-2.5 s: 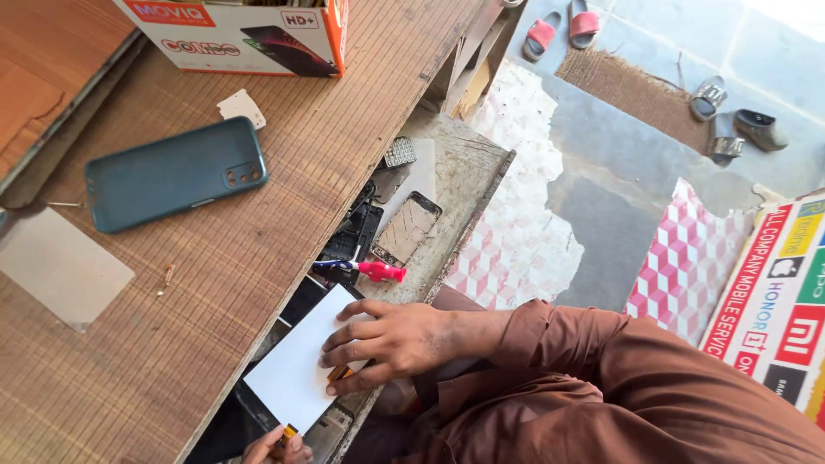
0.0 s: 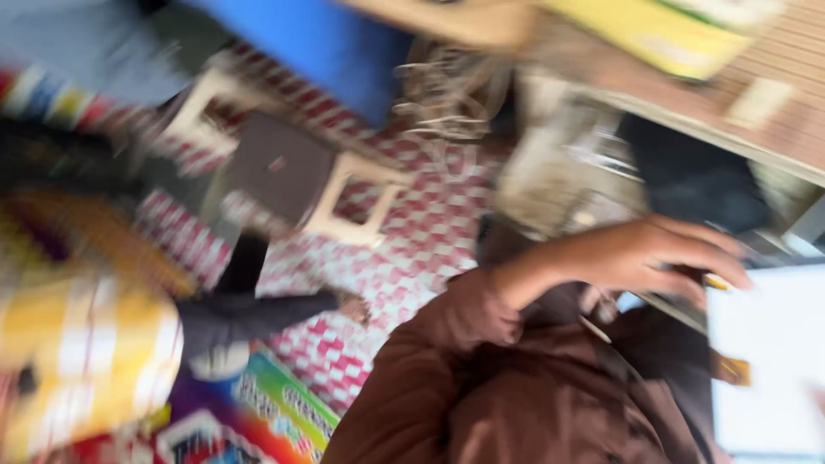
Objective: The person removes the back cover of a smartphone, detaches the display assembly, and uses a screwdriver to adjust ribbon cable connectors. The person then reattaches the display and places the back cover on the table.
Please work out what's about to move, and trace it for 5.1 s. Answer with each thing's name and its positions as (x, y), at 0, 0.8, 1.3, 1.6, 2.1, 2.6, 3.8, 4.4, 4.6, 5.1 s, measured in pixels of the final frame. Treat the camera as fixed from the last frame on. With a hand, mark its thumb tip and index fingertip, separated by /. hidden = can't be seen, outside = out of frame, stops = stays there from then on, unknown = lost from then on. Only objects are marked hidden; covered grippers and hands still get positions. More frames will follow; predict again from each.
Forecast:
white-backed display assembly with orange ribbon cables: (777, 367) (725, 291) (720, 292) (732, 293) (736, 297) (749, 295) (734, 301) (729, 297) (722, 296) (722, 294)
left hand: (713, 307)/(766, 282) (704, 287)/(694, 264) (674, 264)/(682, 241) (688, 260)/(680, 249) (684, 256)/(661, 247) (683, 262)/(679, 249) (693, 276)/(699, 261) (694, 282)/(699, 265) stops

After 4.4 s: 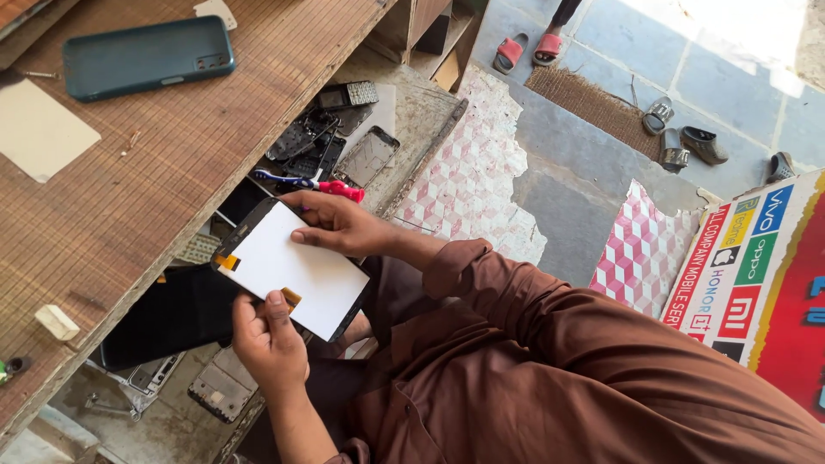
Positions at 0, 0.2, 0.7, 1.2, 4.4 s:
white-backed display assembly with orange ribbon cables: (291, 269) (292, 273) (288, 274) (303, 280) (279, 242)
right hand: (294, 235)/(271, 203) (290, 236)/(270, 204) (283, 231)/(266, 208) (287, 227)/(282, 231) (290, 224)/(273, 206)

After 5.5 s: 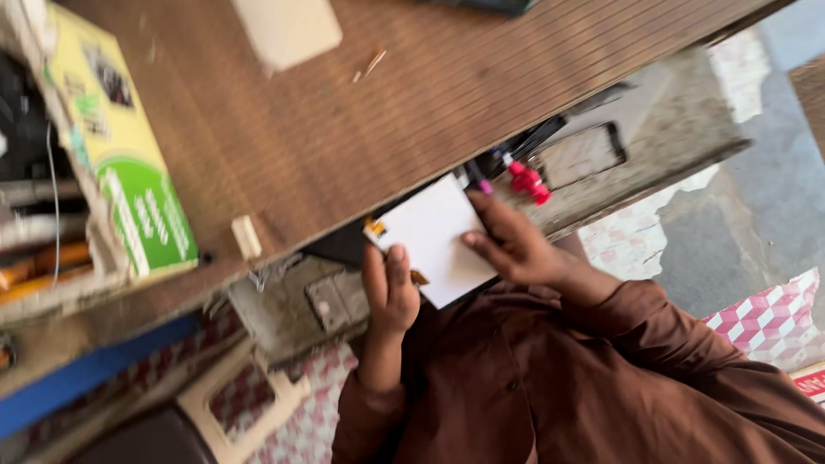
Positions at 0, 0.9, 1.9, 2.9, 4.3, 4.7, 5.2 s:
white-backed display assembly with orange ribbon cables: (432, 240) (447, 239) (485, 277) (486, 275) (486, 274) (468, 269) (443, 262)
left hand: (396, 249)/(401, 230) (417, 261)/(417, 237) (453, 274)/(452, 264) (452, 281)/(453, 252) (451, 277)/(451, 246) (421, 269)/(420, 238) (388, 265)/(387, 237)
right hand: (466, 240)/(457, 200) (487, 242)/(479, 194) (484, 258)/(483, 218) (500, 245)/(516, 228) (497, 235)/(503, 232) (526, 224)/(517, 227) (503, 250)/(492, 240)

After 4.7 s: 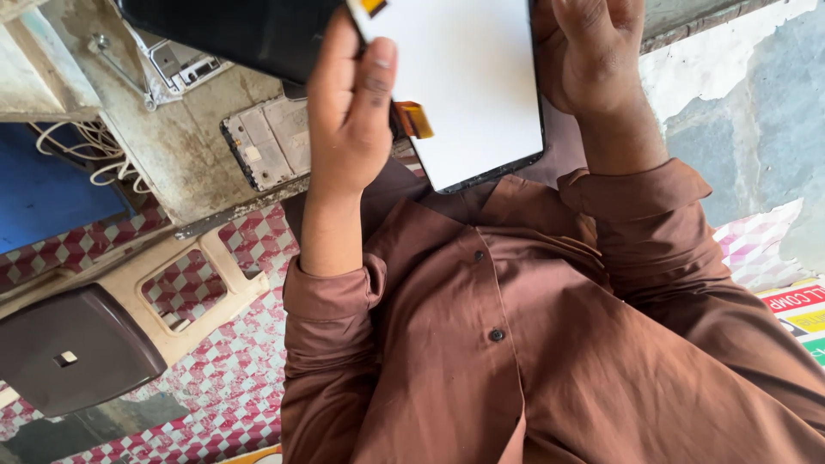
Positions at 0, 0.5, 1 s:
white-backed display assembly with orange ribbon cables: (462, 71) (423, 49) (430, 46)
left hand: (387, 50)/(389, 3) (335, 43)/(336, 1) (357, 52)/outside
right hand: outside/(546, 6) (525, 22)/(505, 20) (500, 25)/(524, 32)

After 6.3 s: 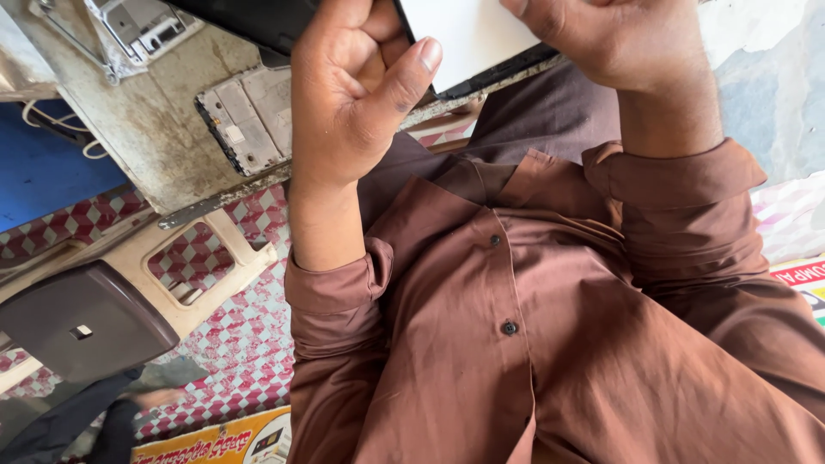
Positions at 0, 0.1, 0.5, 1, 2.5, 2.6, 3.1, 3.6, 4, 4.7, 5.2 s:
white-backed display assembly with orange ribbon cables: (470, 19) (473, 14) outside outside outside outside outside outside outside outside outside
left hand: (428, 43)/outside (425, 35)/outside (430, 21)/outside (418, 2)/outside outside (400, 1)/outside (401, 19)/outside outside (443, 17)/outside (449, 26)/outside (433, 22)/outside

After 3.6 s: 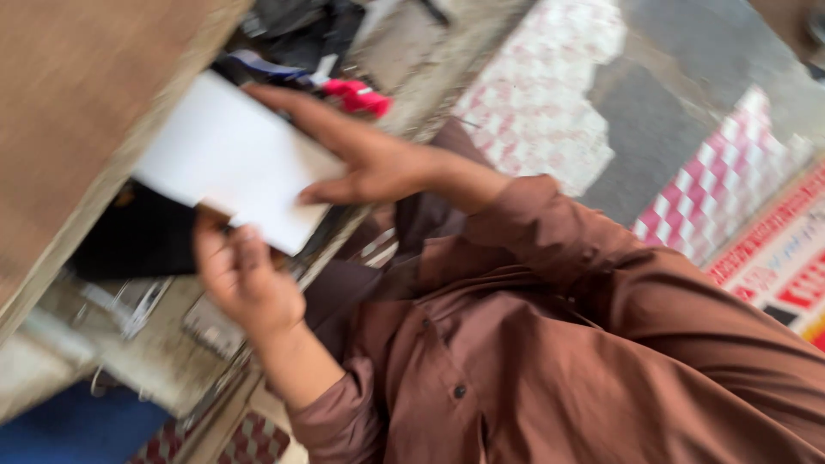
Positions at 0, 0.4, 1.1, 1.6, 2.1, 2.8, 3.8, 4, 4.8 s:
white-backed display assembly with orange ribbon cables: (232, 165) (259, 150) (262, 146) (264, 155) (243, 147) (237, 144) (234, 145) (236, 148) (233, 153)
left hand: (247, 228)/(216, 190) (280, 220)/(232, 172) (285, 223)/(226, 171) (276, 226)/(219, 176) (262, 228)/(216, 175) (251, 218)/(221, 188) (264, 218)/(225, 182) (270, 219)/(243, 184) (281, 222)/(264, 194)
right hand: (302, 201)/(265, 87) (308, 187)/(272, 72) (317, 178)/(280, 78) (328, 206)/(278, 81) (316, 209)/(270, 69) (301, 222)/(262, 62) (302, 214)/(253, 70) (300, 215)/(250, 72) (303, 221)/(248, 78)

